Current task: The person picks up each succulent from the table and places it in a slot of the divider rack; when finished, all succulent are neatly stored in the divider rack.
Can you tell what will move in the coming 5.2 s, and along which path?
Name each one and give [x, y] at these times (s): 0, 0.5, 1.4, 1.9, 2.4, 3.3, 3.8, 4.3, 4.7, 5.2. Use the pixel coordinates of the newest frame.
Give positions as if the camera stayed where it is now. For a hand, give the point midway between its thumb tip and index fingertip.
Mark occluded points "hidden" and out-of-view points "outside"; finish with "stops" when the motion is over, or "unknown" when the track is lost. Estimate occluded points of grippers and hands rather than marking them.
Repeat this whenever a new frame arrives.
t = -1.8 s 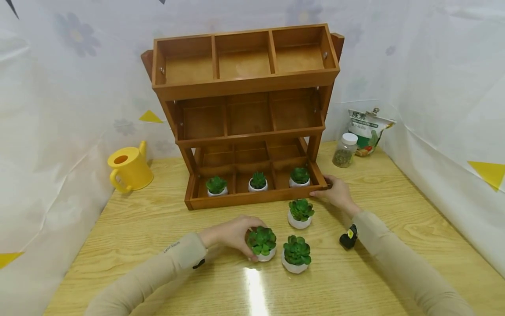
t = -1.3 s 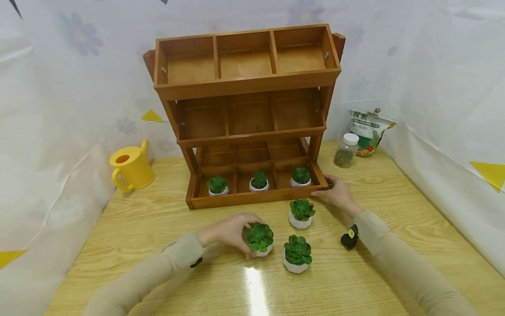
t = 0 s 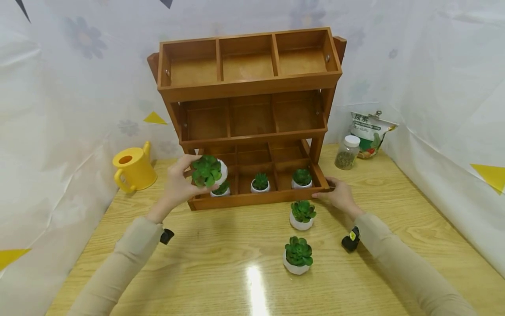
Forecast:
green succulent in white pot: [209, 172] [195, 143] [197, 128] [200, 126] [203, 125] stops
left hand: [211, 174] [200, 144] [200, 128] [204, 126] [207, 127] [207, 126] [206, 125] [207, 122] [225, 130] [278, 201]

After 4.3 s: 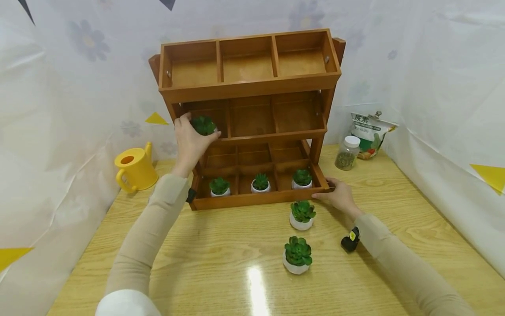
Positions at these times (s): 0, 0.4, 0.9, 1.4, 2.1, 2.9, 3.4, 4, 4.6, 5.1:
green succulent in white pot: [297, 255] [297, 255] [297, 255] [297, 255] [299, 255] [298, 254] [295, 253] [288, 233] [270, 178] [265, 151]
left hand: [208, 123] [226, 131] [277, 200] [296, 239] [303, 254] [301, 256] [299, 255] [293, 236] [276, 180] [269, 152]

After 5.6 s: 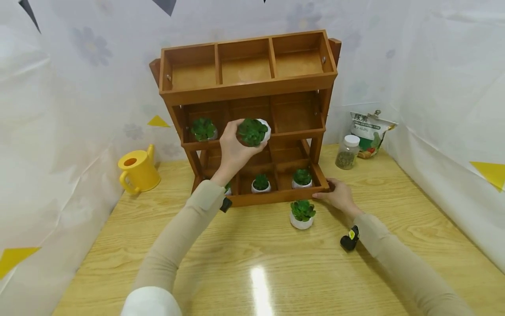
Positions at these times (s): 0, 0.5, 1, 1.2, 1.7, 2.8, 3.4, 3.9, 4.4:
green succulent in white pot: [254, 133] [250, 125] stops
left hand: [259, 131] [255, 122] [256, 122] [256, 122] [258, 123] [257, 124] [258, 121] [304, 183] [316, 208]

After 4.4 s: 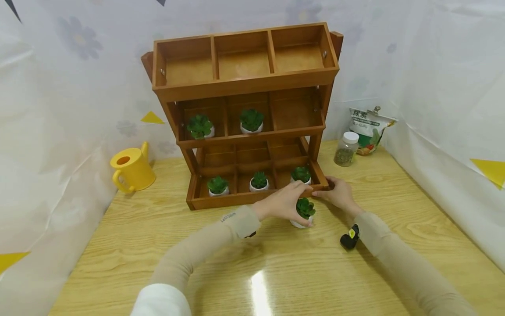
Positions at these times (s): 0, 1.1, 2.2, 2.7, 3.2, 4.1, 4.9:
green succulent in white pot: [304, 212] [302, 212] [304, 209] [301, 190] [297, 165] [295, 129] [293, 115]
left hand: [315, 207] [306, 214] [308, 211] [306, 192] [303, 165] [299, 128] [298, 114]

